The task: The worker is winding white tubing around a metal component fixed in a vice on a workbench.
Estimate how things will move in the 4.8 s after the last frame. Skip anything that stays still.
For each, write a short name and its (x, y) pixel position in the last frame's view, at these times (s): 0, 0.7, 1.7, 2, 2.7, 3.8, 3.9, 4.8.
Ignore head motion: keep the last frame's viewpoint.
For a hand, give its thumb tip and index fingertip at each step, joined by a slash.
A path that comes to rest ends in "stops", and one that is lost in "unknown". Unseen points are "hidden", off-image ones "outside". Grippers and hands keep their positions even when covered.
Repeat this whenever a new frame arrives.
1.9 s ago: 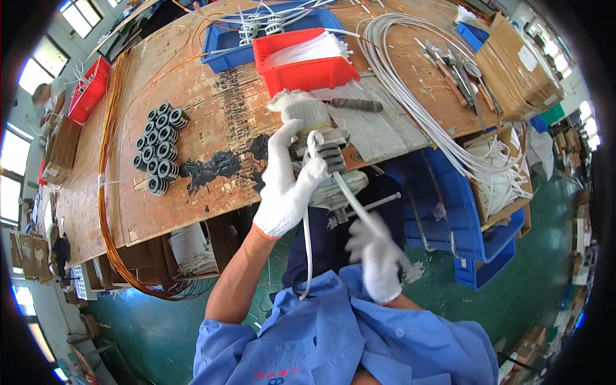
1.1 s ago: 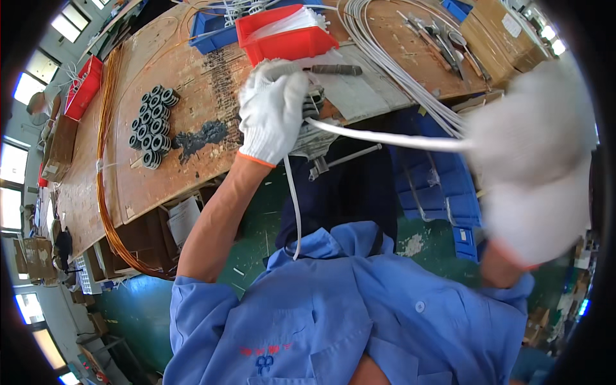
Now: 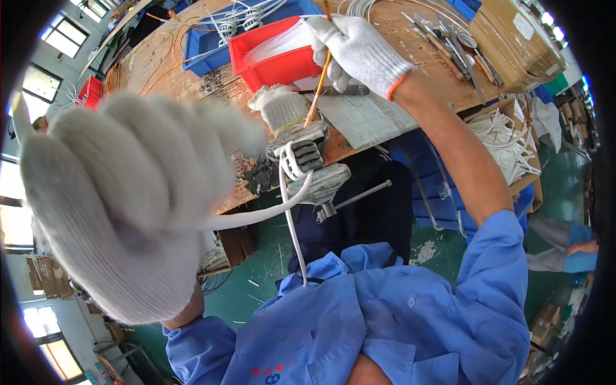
white-sleeved copper wire: (294, 200) (241, 156) (350, 205) (335, 205) (331, 182) (336, 170) (333, 172) (332, 194)
left hand: (33, 155)/(128, 122) (200, 26)/(238, 25) (319, 156)/(283, 119) (306, 146)/(292, 125) (322, 184)/(268, 109) (398, 21)/(345, 11) (387, 16)/(334, 12) (323, 184)/(303, 118)
right hand: (303, 21)/(314, 51) (324, 134)/(321, 128) (368, 213)/(346, 187) (436, 243)/(410, 288) (528, 49)/(508, 27) (246, 81)/(241, 96) (241, 97)/(237, 113) (526, 204)/(520, 208)

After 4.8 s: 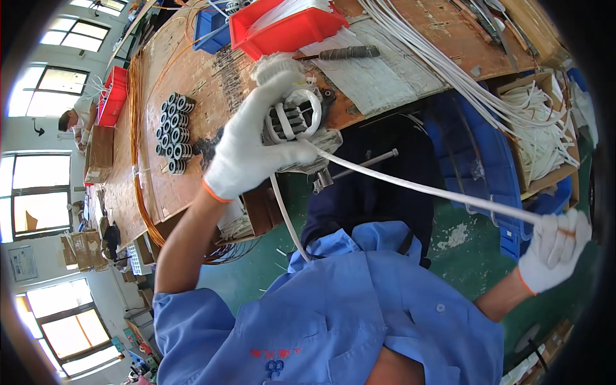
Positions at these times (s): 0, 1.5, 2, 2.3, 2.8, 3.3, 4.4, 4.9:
ribbed ring core: (288, 120) hidden hidden outside (292, 122) (297, 128) (290, 127) (290, 127)
white-sleeved copper wire: (342, 163) (353, 127) (204, 128) (119, 142) (280, 145) (287, 150) (293, 152) (288, 155)
metal vice handle: (361, 166) (320, 183) (371, 162) (307, 190) (331, 181) (354, 179) (304, 194) (304, 194)
left hand: (314, 150)/(293, 81) (331, 142)/(305, 121) unknown
right hand: (562, 204)/(554, 208) (300, 184)/(292, 186) (389, 147)/(376, 155) (284, 231)/(286, 224) (319, 191)/(317, 182) (354, 186)/(353, 181) outside (351, 37)/(350, 60)

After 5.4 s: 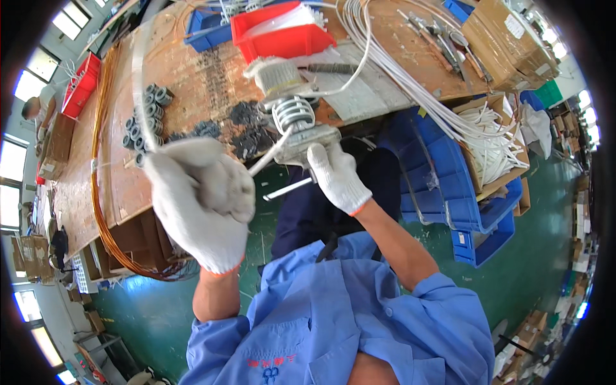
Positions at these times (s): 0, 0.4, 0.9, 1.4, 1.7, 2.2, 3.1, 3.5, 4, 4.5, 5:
white-sleeved copper wire: (272, 152) (268, 165) (269, 164) (250, 139) (256, 143) (265, 138) (272, 91) (280, 166) (264, 121) (206, 116) (264, 137)
left hand: (149, 165)/(215, 147) (296, 236)/(291, 237) (292, 236)/(282, 246) (124, 90)/(150, 143) (108, 99)/(150, 49) (206, 56)/(256, 42) (272, 108)/(276, 92) (292, 134)/(287, 112) (270, 156)/(295, 169) (229, 107)/(250, 110) (189, 40)/(246, 17)
right hand: (316, 141)/(320, 131) (322, 156)/(331, 117) (384, 48)/(369, 14) outside/(244, 3) (240, 24)/(242, 38) (323, 131)/(304, 122) (265, 219)/(276, 206) (307, 200)/(286, 205) (285, 5)/outside (249, 18)/(257, 17) (288, 90)/(292, 95)

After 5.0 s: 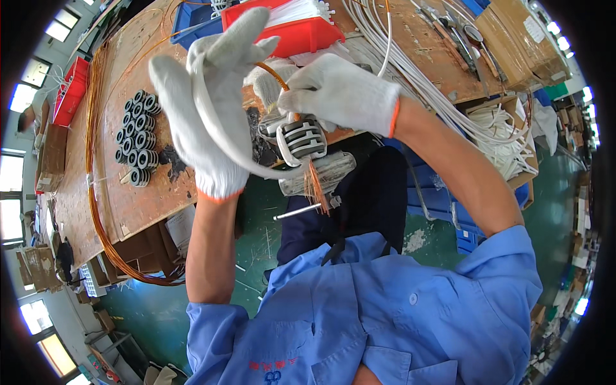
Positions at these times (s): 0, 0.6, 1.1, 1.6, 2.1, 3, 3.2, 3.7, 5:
white-sleeved copper wire: (269, 173) (253, 121) (297, 112) (335, 179) (319, 131) (329, 128) (312, 126) (319, 127) (314, 136)
white cable tie: hidden hidden hidden hidden hidden (336, 14) (324, 16) (340, 141) (305, 159)
left hand: (160, 66)/(237, 20) (188, 41)/(252, 55) (304, 133)/(279, 91) (283, 128)/(297, 109) (323, 159)/(297, 114) (327, 152)/(317, 121) (322, 152)/(306, 121) (302, 96)/(306, 101) (285, 197)/(271, 187)
right hand: (294, 105)/(299, 109) (300, 214)/(313, 209) (313, 239)/(306, 230) (451, 174)/(438, 226) (326, 69)/(334, 94) (339, 15)/(342, 23) (338, 15)/(340, 19) (359, 155)/(353, 174) (353, 104)/(340, 106)

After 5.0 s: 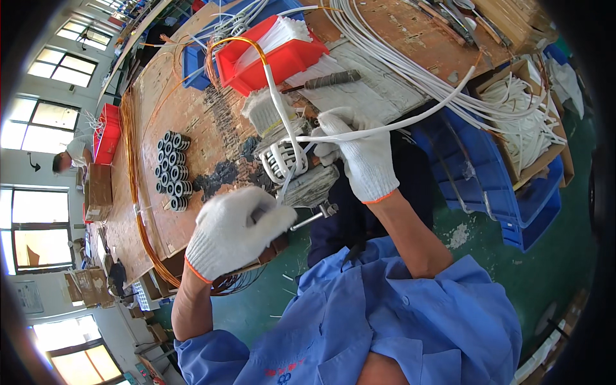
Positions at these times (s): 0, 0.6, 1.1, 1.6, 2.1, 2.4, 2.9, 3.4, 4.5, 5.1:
white-sleeved copper wire: (297, 154) (325, 140) (332, 142) (328, 143) (324, 139) (327, 142) (334, 149) (324, 165) (315, 173) (306, 171)
white cable tie: (290, 176) (313, 124) (319, 121) (316, 124) (320, 117) (317, 123) (311, 123) (332, 123) (318, 93) (321, 131)
left hand: (275, 210)/(267, 203) (295, 140)/(293, 138) (303, 136)/(299, 129) (302, 138)/(297, 131) (297, 143)/(295, 136) (300, 139)/(297, 132) (312, 136)/(307, 120) (308, 137)/(299, 131) (300, 151)/(291, 143) (289, 197)/(288, 114)
right hand: (323, 118)/(319, 121) (313, 128)/(322, 106) (311, 139)/(318, 117) (309, 139)/(318, 114) (312, 134)/(322, 112) (314, 136)/(319, 114) (315, 141)/(321, 106) (362, 128)/(362, 120) (316, 118)/(303, 122) (369, 87)/(352, 91)

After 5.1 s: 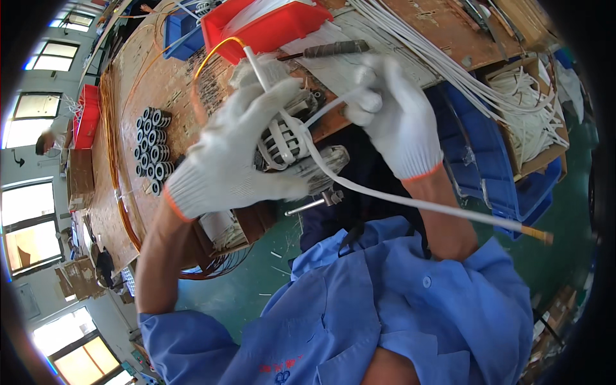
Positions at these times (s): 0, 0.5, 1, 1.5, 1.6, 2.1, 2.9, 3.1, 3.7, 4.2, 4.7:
ribbed ring core: (282, 142) (280, 158) (239, 247) (150, 140) (147, 46) (200, 0) hidden hidden hidden hidden hidden
white-sleeved copper wire: (313, 154) (309, 163) (202, 189) (139, 96) (142, 17) outside outside hidden hidden hidden hidden
metal vice handle: (307, 207) (345, 190) (339, 194) (331, 200) (329, 201) (329, 201) (329, 201) (329, 201) (329, 201) (368, 188) (317, 203)
ribbed ring core: (158, 187) (158, 187) (158, 187) (158, 187) (158, 187) (158, 187) (161, 200) (192, 196) (293, 137) (290, 128) (295, 125)
left hand: (291, 184)/(293, 84) (275, 143)/(295, 130) (265, 289)/(232, 242) (170, 135)/(147, 131) (165, 43)/(142, 45) (218, 117)/(214, 118) (172, 196)/(167, 191) (216, 190)/(200, 171) (305, 152)/(292, 125) (294, 151)/(269, 123) (309, 142)/(274, 111)
right hand: (391, 61)/(371, 63) (365, 181)/(373, 180) (158, 319)/(139, 266) outside/(409, 4) (318, 91)/(313, 82) (269, 180)/(268, 164) (385, 138)/(376, 139) (351, 189)/(345, 175) (400, 157)/(399, 131) (290, 280)/(273, 270) (333, 203)/(335, 169)

